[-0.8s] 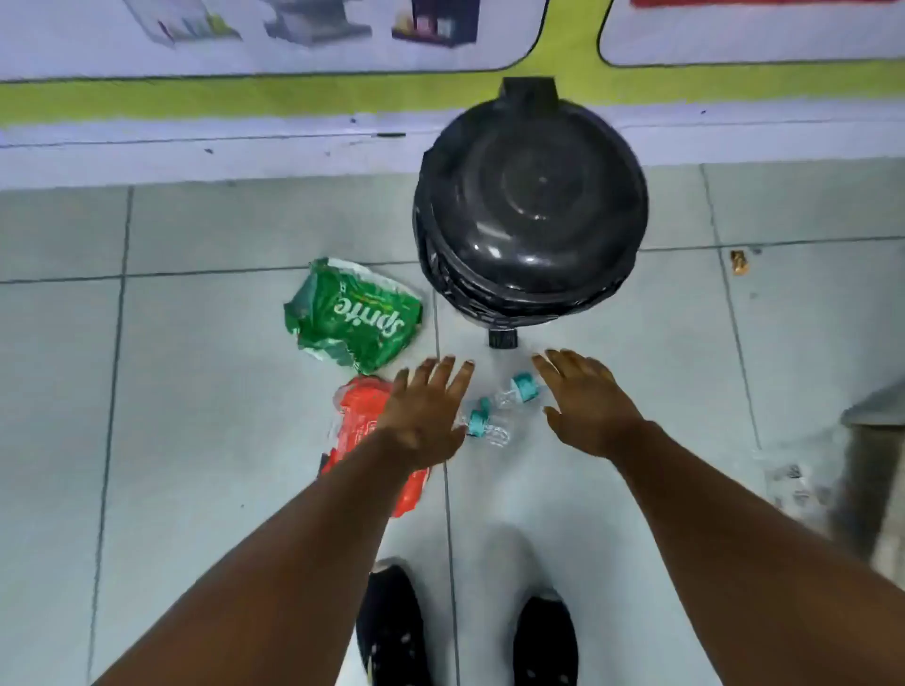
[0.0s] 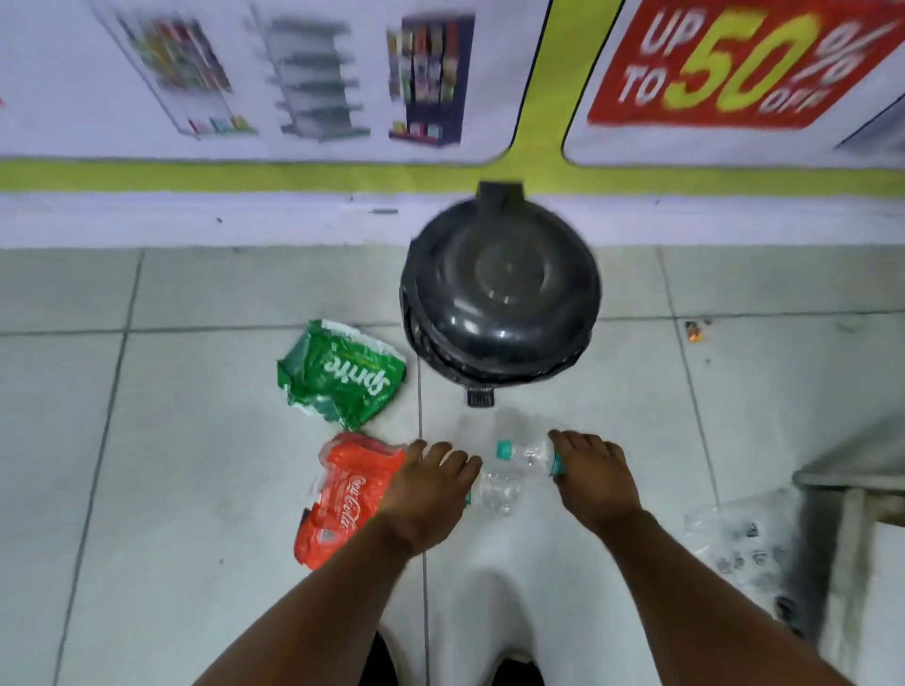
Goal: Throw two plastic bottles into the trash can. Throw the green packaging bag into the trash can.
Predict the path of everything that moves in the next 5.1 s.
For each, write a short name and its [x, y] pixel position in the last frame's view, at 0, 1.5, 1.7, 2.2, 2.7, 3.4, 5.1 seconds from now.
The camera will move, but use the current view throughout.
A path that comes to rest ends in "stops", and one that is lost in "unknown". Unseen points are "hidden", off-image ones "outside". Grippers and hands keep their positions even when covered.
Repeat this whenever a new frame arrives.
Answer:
clear plastic bottle with teal label: [485, 494] hidden hidden outside [437, 155] [495, 221] hidden
clear plastic bottle with teal label: [542, 457] hidden hidden outside [573, 173] [563, 237] hidden

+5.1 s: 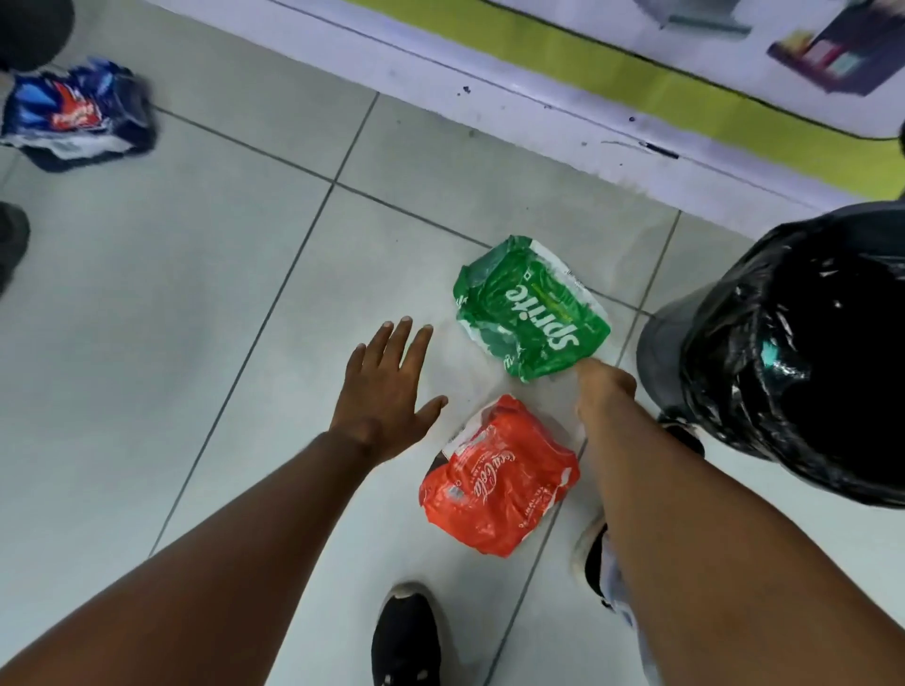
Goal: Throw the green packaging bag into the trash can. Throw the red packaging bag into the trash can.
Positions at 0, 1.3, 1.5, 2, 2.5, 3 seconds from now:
green Sprite packaging bag: [530, 308] outside outside [839, 341] stops
red Coca-Cola packaging bag: [498, 475] [498, 475] [498, 475] [498, 475] [498, 475] [552, 401]

